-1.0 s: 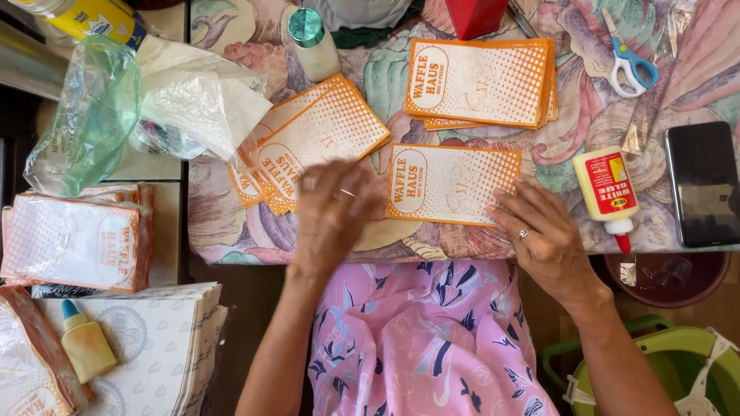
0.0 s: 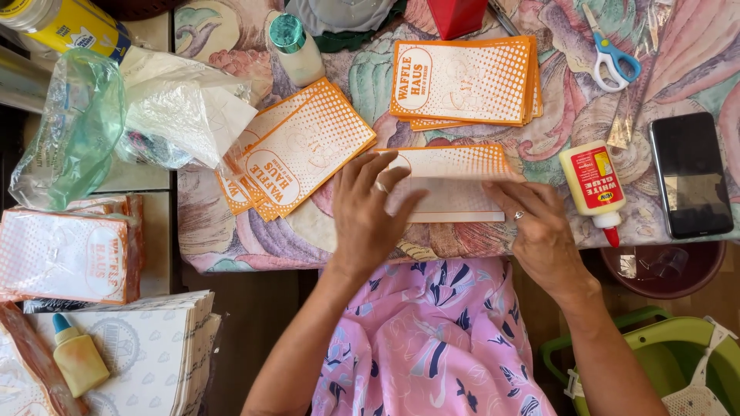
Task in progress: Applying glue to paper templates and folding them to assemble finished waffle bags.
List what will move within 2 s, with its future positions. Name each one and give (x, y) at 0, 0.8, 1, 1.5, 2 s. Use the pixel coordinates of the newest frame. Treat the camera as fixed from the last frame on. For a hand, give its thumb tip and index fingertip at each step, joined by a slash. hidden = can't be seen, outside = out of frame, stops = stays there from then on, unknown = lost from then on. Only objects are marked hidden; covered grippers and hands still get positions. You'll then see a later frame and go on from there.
orange and white waffle bag template: (445, 179) (442, 161) (441, 159) (440, 177) (439, 156)
white glue bottle with red label and tip: (594, 185) (618, 163) (599, 156) (569, 142) (570, 185)
left hand: (427, 187)/(406, 172) (479, 190)/(469, 148) (476, 191)/(471, 147) (478, 198)/(471, 149) (477, 199)/(471, 148)
right hand: (527, 209)/(484, 187) (595, 179)/(626, 161) (581, 171)/(594, 155) (550, 150)/(572, 134) (555, 197)/(568, 188)

